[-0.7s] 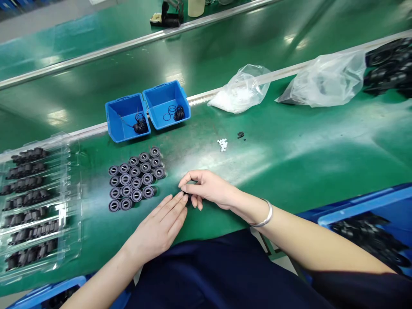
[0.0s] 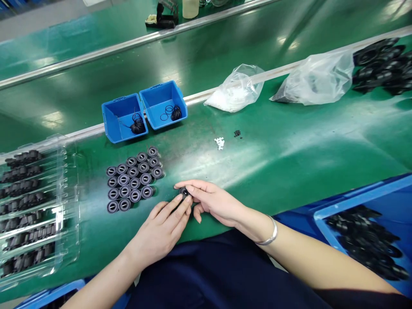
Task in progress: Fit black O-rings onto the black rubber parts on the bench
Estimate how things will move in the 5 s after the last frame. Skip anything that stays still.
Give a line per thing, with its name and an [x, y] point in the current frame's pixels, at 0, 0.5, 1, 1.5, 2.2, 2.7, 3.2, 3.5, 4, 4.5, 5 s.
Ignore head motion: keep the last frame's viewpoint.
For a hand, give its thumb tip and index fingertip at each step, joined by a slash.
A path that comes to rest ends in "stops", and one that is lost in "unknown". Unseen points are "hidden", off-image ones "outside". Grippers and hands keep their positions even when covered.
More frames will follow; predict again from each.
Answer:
round black cap: [185, 194] [182, 193] [182, 195] [179, 195] [158, 186] [158, 186] [158, 186] [158, 186] hidden hidden hidden
cluster of round black caps: [134, 179] [134, 179] [134, 179] [134, 179] [136, 178] [143, 184] [162, 187] stops
left hand: [180, 225]/[190, 210] [177, 227]/[188, 211] [179, 226]/[187, 210] [179, 228]/[189, 211] [155, 209]/[142, 185] [150, 211]/[131, 167] [146, 216]/[113, 173] [56, 250]/[1, 264] [47, 251]/[32, 254] unknown
right hand: [185, 188]/[176, 187] [179, 186]/[174, 188] [179, 187]/[174, 190] [178, 187]/[175, 189] [166, 183]/[160, 157] [143, 198]/[129, 169] [173, 191]/[155, 165] [176, 180]/[156, 160] [148, 205]/[138, 187] [164, 189]/[159, 185] [164, 191]/[161, 187]

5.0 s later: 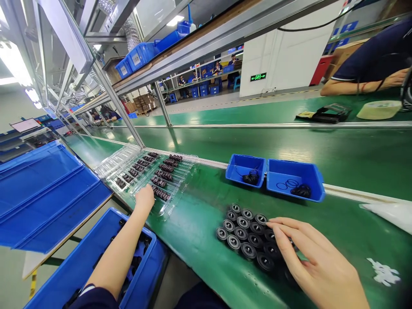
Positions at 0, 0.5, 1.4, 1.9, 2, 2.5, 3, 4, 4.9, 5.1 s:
handful of dark ribbed rubber parts: hidden hidden hidden [127, 184] [125, 184] [200, 209] [230, 222] [229, 229] [229, 225] [230, 222]
dark ribbed rubber part: hidden hidden hidden hidden hidden hidden hidden [250, 238] [299, 225] [299, 224]
right hand: [275, 234]/[270, 231] [274, 235]/[268, 230] [274, 235]/[268, 230] [277, 234]/[270, 231] [276, 234]/[270, 231] [256, 240]/[248, 224] [247, 240]/[241, 213] [243, 241]/[246, 233] [302, 226]/[303, 221] [300, 225]/[302, 220]

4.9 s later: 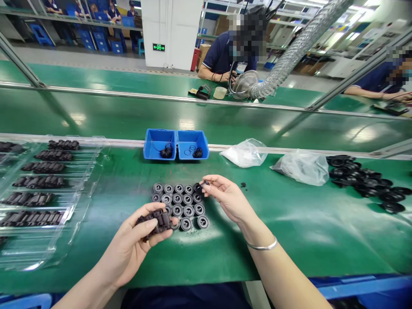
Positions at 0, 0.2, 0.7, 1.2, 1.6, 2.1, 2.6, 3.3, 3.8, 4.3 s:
handful of dark ribbed rubber parts: [154, 222] [154, 217] [148, 210] [155, 214] [153, 214] [155, 217] stops
dark ribbed rubber part: hidden hidden hidden hidden hidden hidden hidden [189, 193] [190, 187] [185, 186]
left hand: [155, 217]/[160, 206] [148, 206]/[162, 203] [143, 200]/[163, 203] [150, 208]/[156, 199] [155, 211]/[159, 200] [162, 215]/[164, 203] [163, 218]/[164, 206] [165, 221]/[165, 209] [163, 218]/[164, 207] [166, 223]/[164, 203]
right hand: [204, 186]/[203, 180] [203, 184]/[201, 179] [201, 185]/[201, 177] [202, 188]/[199, 180] [202, 189]/[198, 181] [201, 189]/[195, 180] [201, 192]/[197, 179] [191, 196]/[186, 191] [191, 190]/[183, 185] [185, 198]/[181, 182]

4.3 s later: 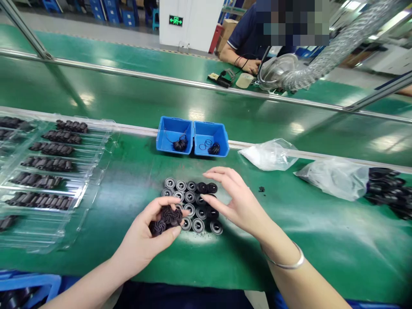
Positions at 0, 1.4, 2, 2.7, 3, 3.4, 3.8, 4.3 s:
handful of dark ribbed rubber parts: [166, 220] [160, 217] [162, 242] [146, 221] [144, 218] [145, 213] [144, 211] [143, 209]
dark ribbed rubber part: hidden hidden [186, 245] [183, 182] [184, 182] [179, 183] stops
left hand: [180, 227]/[179, 203] [175, 220]/[174, 199] [181, 246]/[180, 234] [158, 221]/[158, 206] [157, 216]/[159, 204] [157, 215]/[155, 199] stops
right hand: [202, 201]/[199, 182] [188, 210]/[186, 185] [185, 259]/[177, 237] [184, 188]/[176, 180] [184, 187]/[177, 180] [183, 186]/[173, 181] [182, 187]/[174, 182] [181, 192]/[174, 178]

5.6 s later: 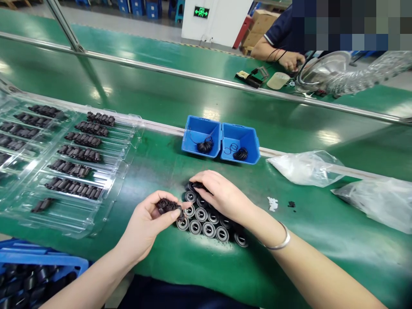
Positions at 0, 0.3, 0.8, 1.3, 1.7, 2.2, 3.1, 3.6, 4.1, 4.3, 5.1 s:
handful of dark ribbed rubber parts: [169, 207] [169, 207] [177, 214] [166, 200] [167, 201] [176, 220] hidden hidden [192, 173] [187, 177] [196, 193]
dark ribbed rubber part: hidden hidden [194, 214] [191, 198] [190, 196] hidden hidden hidden hidden hidden hidden
dark ribbed rubber part: hidden hidden hidden hidden hidden [189, 220] [272, 201] [221, 203] [208, 201] [208, 201] hidden
left hand: [181, 210]/[177, 203] [182, 211]/[177, 204] [189, 221]/[184, 212] [175, 201]/[172, 192] [178, 204]/[174, 196] [189, 226]/[184, 206] [50, 205]/[41, 207] unknown
right hand: [198, 189]/[190, 184] [197, 188]/[190, 183] [186, 234]/[185, 211] [196, 200]/[185, 194] [193, 199]/[183, 193] [184, 233]/[180, 199] [282, 202]/[271, 194] [222, 210]/[214, 202] [209, 206]/[201, 198] [210, 205]/[203, 197] [221, 210]/[218, 187]

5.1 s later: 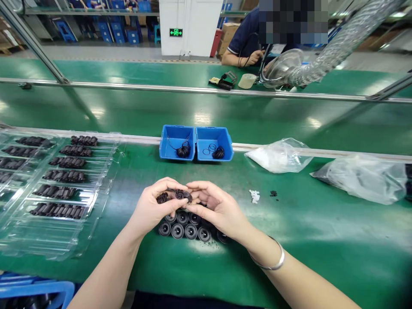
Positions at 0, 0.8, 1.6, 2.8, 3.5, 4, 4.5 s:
handful of dark ribbed rubber parts: [167, 197] [166, 190] [169, 192] [161, 184] [173, 189] [195, 209] [189, 211]
dark ribbed rubber part: [184, 196] [198, 202] [197, 202] hidden hidden hidden hidden
left hand: [187, 200]/[186, 192] [182, 189]/[178, 182] [184, 192]/[180, 185] [169, 182]/[167, 170] [182, 192]/[181, 178] [199, 215]/[201, 195] [196, 214]/[188, 200]
right hand: [189, 209]/[187, 188] [200, 207]/[189, 200] [198, 208]/[192, 196] [216, 209]/[207, 201] [220, 202]/[218, 188] [199, 226]/[197, 202] [213, 226]/[207, 207]

